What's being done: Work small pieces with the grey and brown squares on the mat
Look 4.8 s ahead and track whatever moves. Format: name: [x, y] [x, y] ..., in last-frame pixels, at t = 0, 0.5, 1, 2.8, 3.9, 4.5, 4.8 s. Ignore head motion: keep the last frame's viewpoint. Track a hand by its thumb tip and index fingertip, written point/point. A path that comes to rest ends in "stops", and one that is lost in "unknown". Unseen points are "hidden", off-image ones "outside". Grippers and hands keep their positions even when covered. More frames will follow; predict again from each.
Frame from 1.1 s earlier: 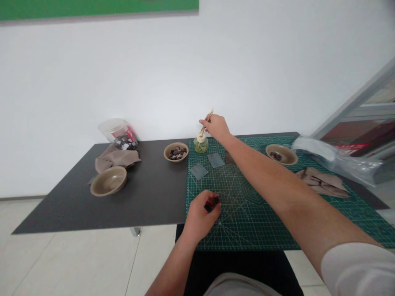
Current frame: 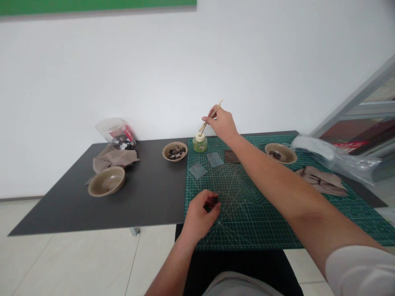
left hand: [217, 203]/[218, 200] [218, 204]/[218, 199] [217, 204]/[218, 199] [189, 146]/[194, 146] [200, 133]/[200, 133] [201, 135]/[200, 134] [200, 135]/[199, 136]
right hand: [204, 118]/[207, 117] [206, 113]/[209, 110] [206, 115]/[208, 112] [205, 116]/[208, 111] [204, 118]/[207, 112] [203, 120]/[203, 111] [199, 125]/[201, 117]

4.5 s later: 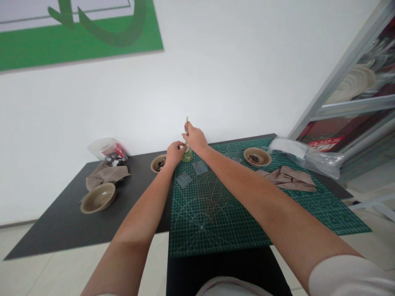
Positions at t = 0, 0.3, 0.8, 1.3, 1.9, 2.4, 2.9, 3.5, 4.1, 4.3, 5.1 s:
small dark piece: hidden hidden [177, 159] [217, 181] [261, 153] hidden hidden hidden hidden hidden hidden
small brown and white piece: hidden hidden hidden hidden hidden hidden hidden hidden hidden [164, 160] [211, 191]
grey sandpaper square: hidden hidden [239, 164] [239, 164] [239, 164] [239, 164] [225, 167] [221, 174] [221, 173] [221, 174] [223, 168]
left hand: [185, 147]/[185, 146] [185, 147]/[184, 148] [184, 160]/[180, 157] [220, 187]/[216, 184] [212, 192]/[218, 185] [189, 186]/[190, 179] [167, 167]/[173, 161] [168, 168]/[170, 163] [167, 169]/[170, 168] [166, 164]/[168, 161] [218, 191]/[213, 187]
right hand: [184, 134]/[184, 127] [181, 139]/[183, 132] [184, 148]/[189, 145] [217, 185]/[217, 183] [262, 156]/[261, 152] [257, 157]/[258, 154] [224, 171]/[222, 168] [219, 176]/[218, 172] [219, 177]/[218, 172] [219, 176]/[219, 172] [224, 172]/[221, 167]

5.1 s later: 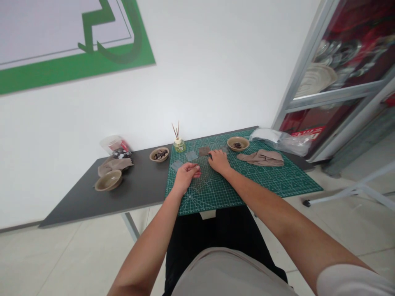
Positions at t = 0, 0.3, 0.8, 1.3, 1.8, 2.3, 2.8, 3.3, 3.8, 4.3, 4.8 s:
grey sandpaper square: [210, 155] [215, 154] [214, 154] [214, 153] [213, 151] [208, 156] [200, 165] [196, 169] stops
left hand: [200, 167]/[198, 166] [204, 170]/[200, 168] [204, 173]/[200, 170] [204, 172]/[201, 170] [201, 169]/[198, 167] [200, 166]/[197, 165] [199, 172]/[197, 169] [198, 172]/[196, 173] stops
right hand: [210, 157]/[208, 154] [215, 156]/[216, 153] [218, 154]/[222, 152] [212, 154]/[214, 151] [214, 153]/[213, 151] [210, 161]/[210, 157] [200, 169]/[198, 166] [199, 173]/[192, 167] stops

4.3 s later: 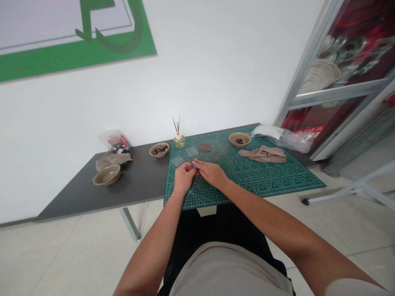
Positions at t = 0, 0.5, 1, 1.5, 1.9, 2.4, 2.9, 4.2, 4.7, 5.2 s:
right hand: [201, 170]/[191, 162] [201, 169]/[193, 161] [202, 169]/[193, 161] [205, 165]/[198, 158] [204, 167]/[197, 158] [201, 169]/[192, 163] [201, 169]/[193, 163] [203, 166]/[198, 159] [201, 169]/[192, 164] [200, 170]/[192, 164]

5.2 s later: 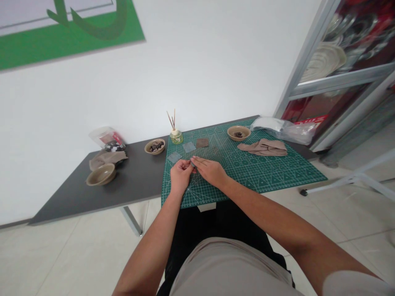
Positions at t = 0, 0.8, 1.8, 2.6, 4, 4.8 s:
grey sandpaper square: [193, 162] [191, 162] [193, 162] [195, 159] [197, 158] [201, 157]
right hand: [198, 167]/[189, 161] [198, 168]/[188, 163] [199, 167]/[190, 159] [201, 165]/[192, 157] [201, 164]/[193, 157] [203, 160]/[196, 154]

